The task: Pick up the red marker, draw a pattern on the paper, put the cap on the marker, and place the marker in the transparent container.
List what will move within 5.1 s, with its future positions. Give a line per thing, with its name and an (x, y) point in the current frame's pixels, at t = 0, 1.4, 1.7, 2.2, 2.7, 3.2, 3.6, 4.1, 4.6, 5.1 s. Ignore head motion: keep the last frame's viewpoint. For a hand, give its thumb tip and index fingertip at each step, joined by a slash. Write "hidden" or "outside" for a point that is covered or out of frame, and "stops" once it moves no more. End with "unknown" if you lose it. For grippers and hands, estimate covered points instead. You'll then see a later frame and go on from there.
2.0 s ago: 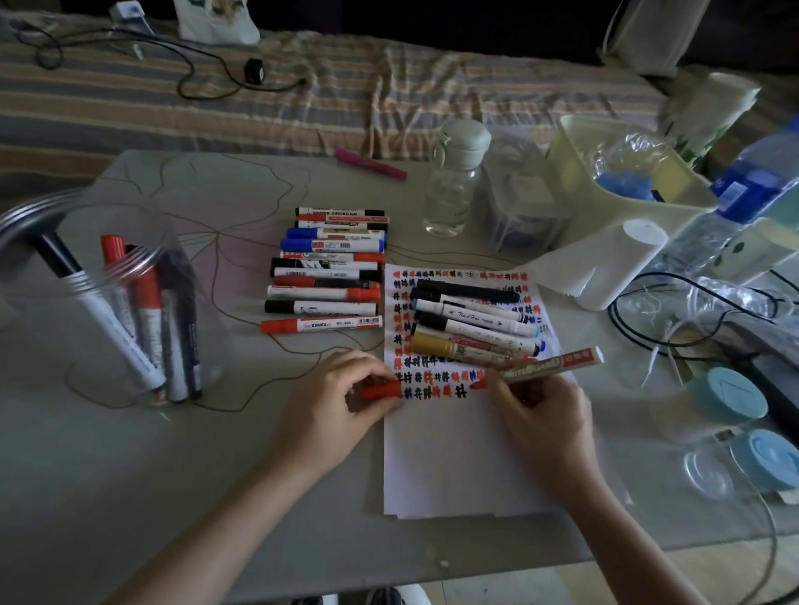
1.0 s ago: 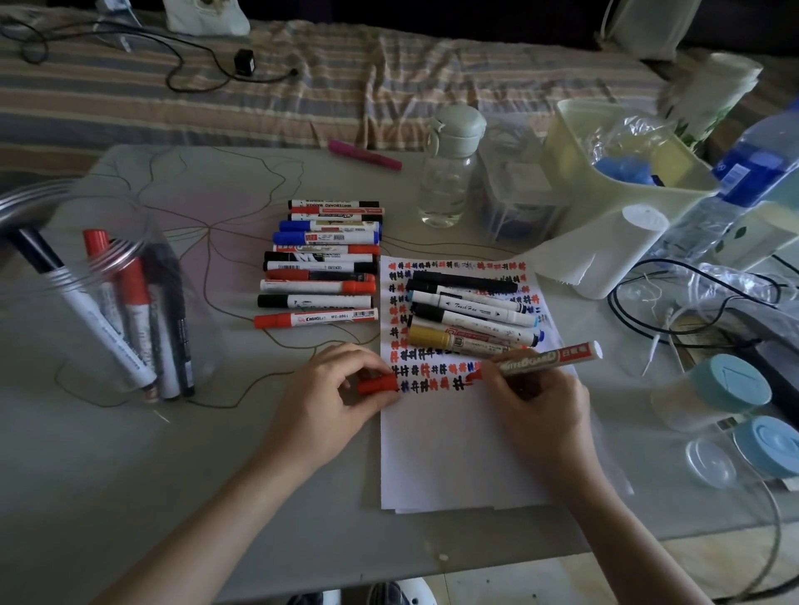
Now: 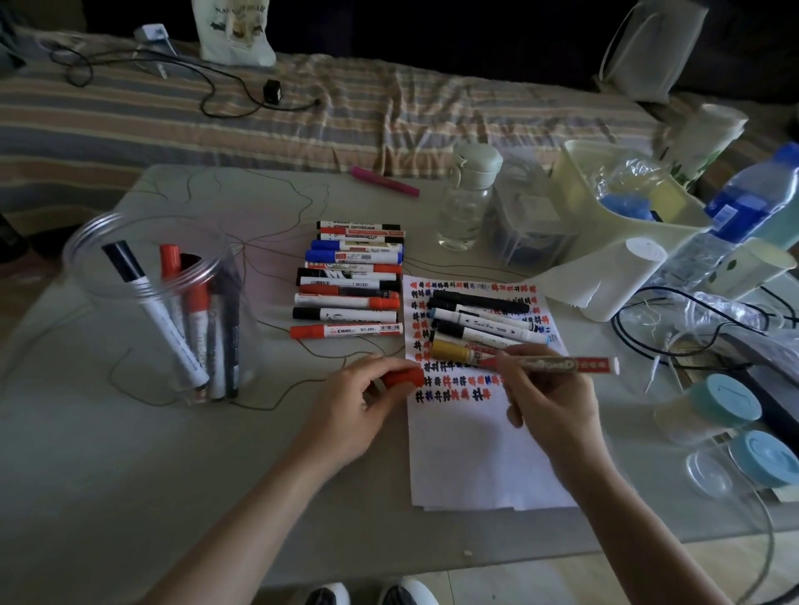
red marker with white barrel: (549, 364) (463, 375) (394, 371) (125, 186) (215, 246) (186, 295) stops
red marker with white barrel: (346, 331) (346, 331) (346, 331) (346, 331) (346, 331) (334, 334) (373, 343) (436, 423) (436, 418) (448, 418)
red marker cap: (403, 377) (404, 376) (362, 354) (6, 109) (212, 234) (195, 237) stops
red marker cap: (307, 332) (307, 332) (307, 332) (307, 332) (307, 332) (308, 335) (347, 334) (402, 415) (410, 397) (364, 344)
left hand: (414, 388)/(420, 363) (406, 381)/(415, 366) (364, 360)/(350, 338) outside (222, 230)/(199, 212) (333, 403)/(325, 388) (329, 387)/(319, 356) (417, 420)/(421, 403) (420, 397)/(425, 389) (364, 330)/(377, 333)
right hand: (503, 357)/(500, 362) (454, 361)/(440, 372) (425, 406)/(427, 401) (331, 347)/(332, 342) (398, 362)/(392, 363) (358, 347)/(357, 322) (392, 345)/(400, 356) (455, 425)/(460, 437) (464, 436)/(450, 449) (445, 430)/(452, 450)

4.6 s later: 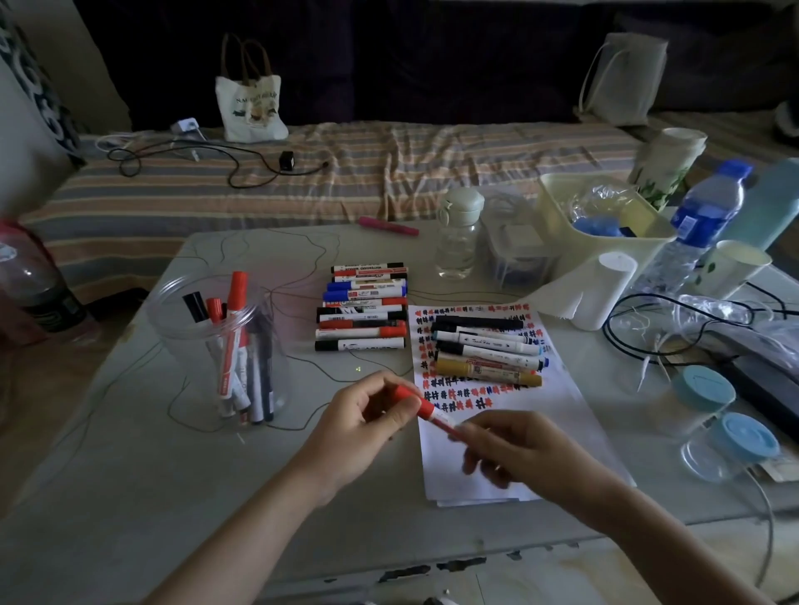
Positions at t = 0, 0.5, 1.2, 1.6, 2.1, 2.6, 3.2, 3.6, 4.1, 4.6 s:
red marker with white barrel: (436, 418) (447, 419) (521, 384) (541, 373) (550, 378) (550, 379) (549, 382) (557, 380) (516, 396) (455, 401)
red marker cap: (413, 402) (375, 364) (409, 377) (411, 387) (415, 386) (414, 384) (415, 385) (411, 384) (411, 405) (412, 409)
left hand: (420, 400)/(426, 395) (374, 352)/(386, 354) (422, 382)/(422, 377) (427, 394)/(423, 385) (429, 391)/(422, 383) (430, 392)/(423, 384) (431, 390)/(424, 384) (426, 390)/(422, 382) (414, 416)/(415, 403) (401, 413)/(408, 405)
right hand: (462, 432)/(452, 446) (447, 430)/(454, 447) (511, 398)/(500, 361) (516, 366)/(504, 383) (511, 387)/(516, 409) (510, 388)/(515, 408) (511, 389)/(518, 410) (515, 386)/(520, 404) (487, 380)/(477, 389) (434, 392)/(431, 409)

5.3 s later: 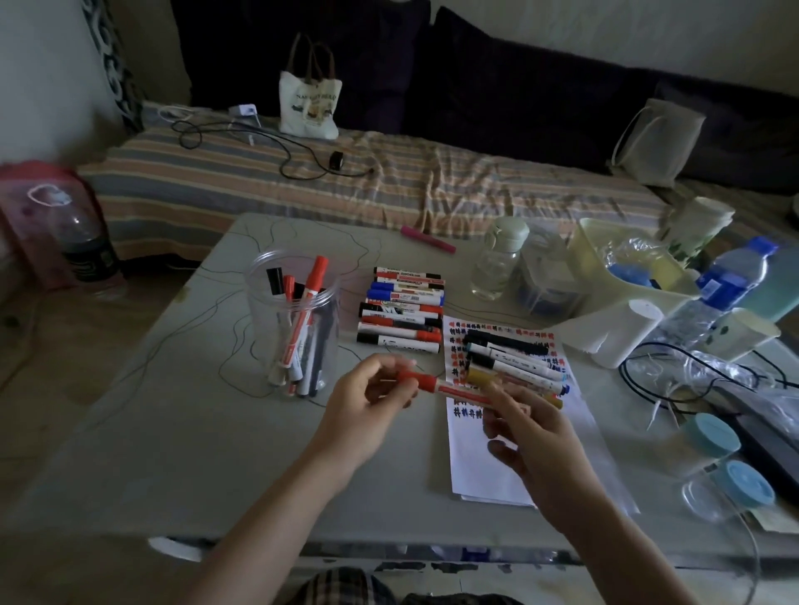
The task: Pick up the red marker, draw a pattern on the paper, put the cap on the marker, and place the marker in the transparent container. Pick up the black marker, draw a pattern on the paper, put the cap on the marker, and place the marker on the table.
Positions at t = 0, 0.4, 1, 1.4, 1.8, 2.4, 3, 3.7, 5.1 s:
red marker with white barrel: (459, 392) (369, 330) (277, 311) (317, 276) (255, 318) stops
black marker with white barrel: (397, 342) (397, 342) (397, 342) (397, 342) (397, 342) (419, 353) (546, 430) (582, 393) (576, 401)
red marker cap: (418, 380) (344, 301) (283, 287) (319, 271) (249, 292) stops
black marker cap: (367, 338) (367, 338) (367, 338) (367, 338) (367, 338) (389, 339) (485, 422) (444, 388) (445, 391)
left hand: (412, 381)/(416, 366) (341, 293)/(331, 280) (284, 266)/(279, 264) (338, 263)/(334, 251) (354, 254)/(355, 249) (393, 384)/(398, 342) (499, 426)/(504, 420) (455, 401)/(464, 384) (459, 401)/(461, 384)
right hand: (490, 387)/(475, 397) (396, 372)/(404, 360) (452, 393)/(450, 386) (462, 395)/(459, 387) (438, 368)/(431, 333) (430, 359)/(436, 358) (509, 410)/(514, 431) (542, 394)/(545, 407) (539, 401)/(539, 413)

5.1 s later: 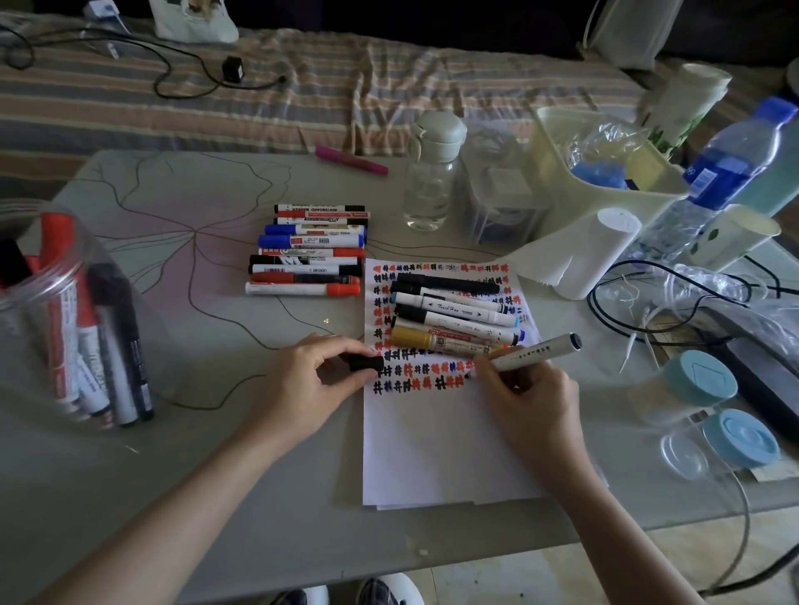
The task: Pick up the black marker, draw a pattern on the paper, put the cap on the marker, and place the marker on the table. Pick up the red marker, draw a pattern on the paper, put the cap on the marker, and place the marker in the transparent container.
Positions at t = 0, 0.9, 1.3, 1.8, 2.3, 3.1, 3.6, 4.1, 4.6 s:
black marker with white barrel: (531, 354) (572, 345) (497, 402) (460, 416) (442, 415) (434, 352) (430, 346) (446, 352) (446, 352)
red marker with white barrel: (302, 289) (302, 289) (302, 289) (302, 289) (302, 289) (302, 289) (319, 297) (365, 372) (470, 448)
black marker cap: (362, 363) (365, 371) (363, 417) (357, 434) (350, 421) (404, 351) (402, 340) stops
red marker cap: (343, 289) (343, 289) (343, 289) (343, 289) (343, 289) (343, 289) (344, 290) (324, 344) (376, 435)
left hand: (378, 375)/(379, 352) (379, 370)/(383, 359) (369, 405)/(378, 398) (364, 411)/(384, 420) (374, 420)/(384, 403) (278, 342)/(276, 298) (304, 306)/(303, 286) (397, 387)/(395, 374) (385, 439)/(396, 423)
right hand: (483, 361)/(485, 375) (525, 321)/(503, 339) (460, 371)/(441, 382) (408, 390)/(401, 409) (411, 392)/(392, 408) (454, 369)/(458, 347) (444, 356)/(447, 343) (407, 395)/(402, 387) (439, 418)/(425, 449)

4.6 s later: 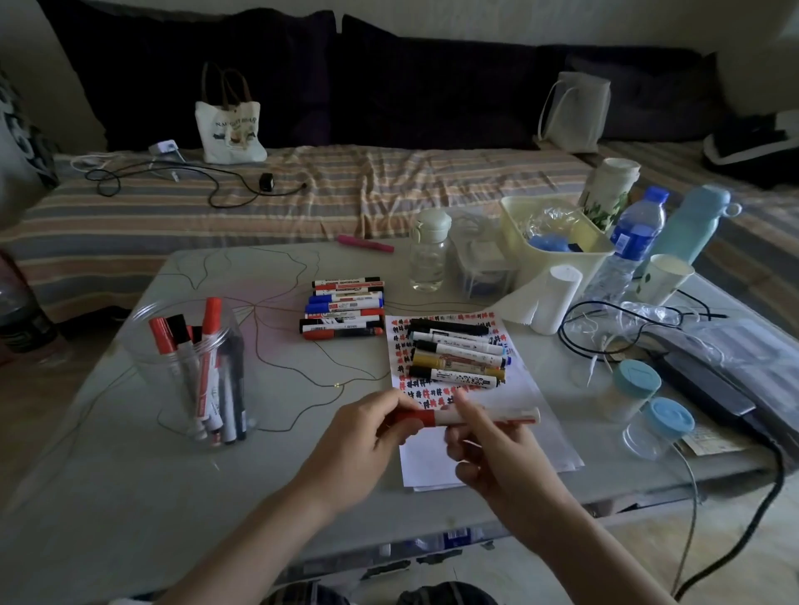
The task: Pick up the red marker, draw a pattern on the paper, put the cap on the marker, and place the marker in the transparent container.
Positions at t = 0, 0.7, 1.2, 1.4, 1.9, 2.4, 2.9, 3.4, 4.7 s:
red marker with white barrel: (472, 417) (486, 413) (445, 422) (444, 423) (438, 441) (487, 423) (510, 367) (513, 364) (513, 371)
red marker cap: (413, 418) (435, 419) (434, 423) (429, 420) (423, 444) (360, 415) (386, 395) stops
left hand: (419, 420)/(425, 411) (437, 414)/(447, 424) (443, 434)/(444, 422) (440, 420)/(440, 424) (433, 430)/(434, 452) (370, 420)/(373, 426) (405, 406)/(402, 390) stops
right hand: (451, 398)/(445, 421) (457, 407)/(459, 425) (446, 430)/(442, 446) (449, 427)/(441, 423) (442, 452)/(439, 445) (492, 431)/(481, 420) (499, 379)/(486, 357) (489, 370)/(491, 394) (481, 388)/(482, 391)

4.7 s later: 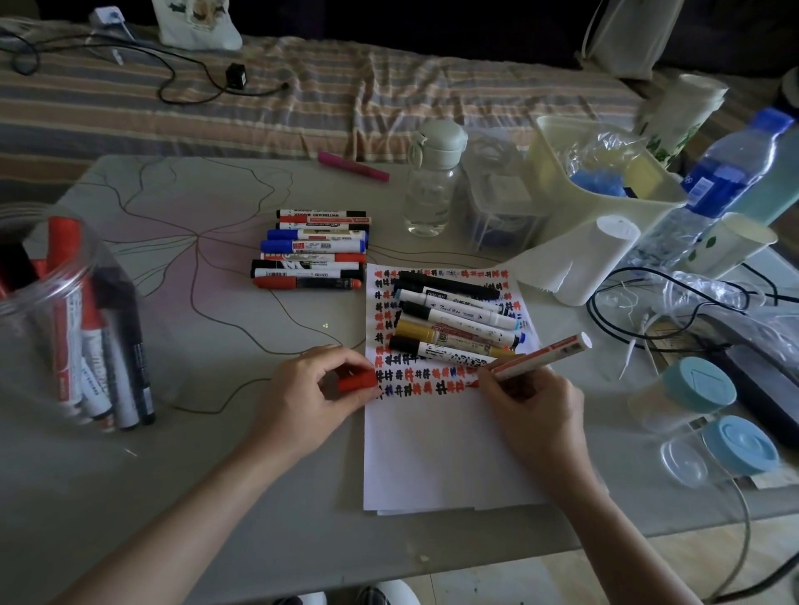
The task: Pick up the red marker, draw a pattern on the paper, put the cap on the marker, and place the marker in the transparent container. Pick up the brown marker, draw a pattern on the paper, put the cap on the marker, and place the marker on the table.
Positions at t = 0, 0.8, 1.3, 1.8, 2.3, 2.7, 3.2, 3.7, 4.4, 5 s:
red marker with white barrel: (533, 361) (537, 359) (543, 353) (478, 390) (465, 398) (455, 386) (235, 335) (62, 290) (69, 343) (69, 343)
slim brown and black marker: (308, 283) (308, 283) (308, 283) (308, 283) (308, 283) (308, 283) (308, 283) (308, 283) (308, 283) (308, 319)
red marker cap: (357, 382) (359, 377) (367, 354) (377, 400) (381, 410) (373, 390) (166, 293) (12, 212) (32, 291) (32, 291)
left hand: (381, 394)/(374, 373) (383, 389)/(379, 369) (356, 366)/(369, 358) (347, 421)/(361, 441) (340, 425)/(348, 467) (332, 412)/(348, 414) (31, 313)/outside outside (284, 384)/(289, 358) (280, 377)/(281, 366)
right hand: (483, 374)/(485, 380) (485, 371)/(487, 380) (497, 338)/(479, 362) (416, 399)/(403, 434) (372, 434)/(380, 439) (371, 384)/(366, 410) (164, 422)/(178, 398) (227, 395)/(214, 397) (371, 330)/(353, 303) (323, 321)/(335, 300)

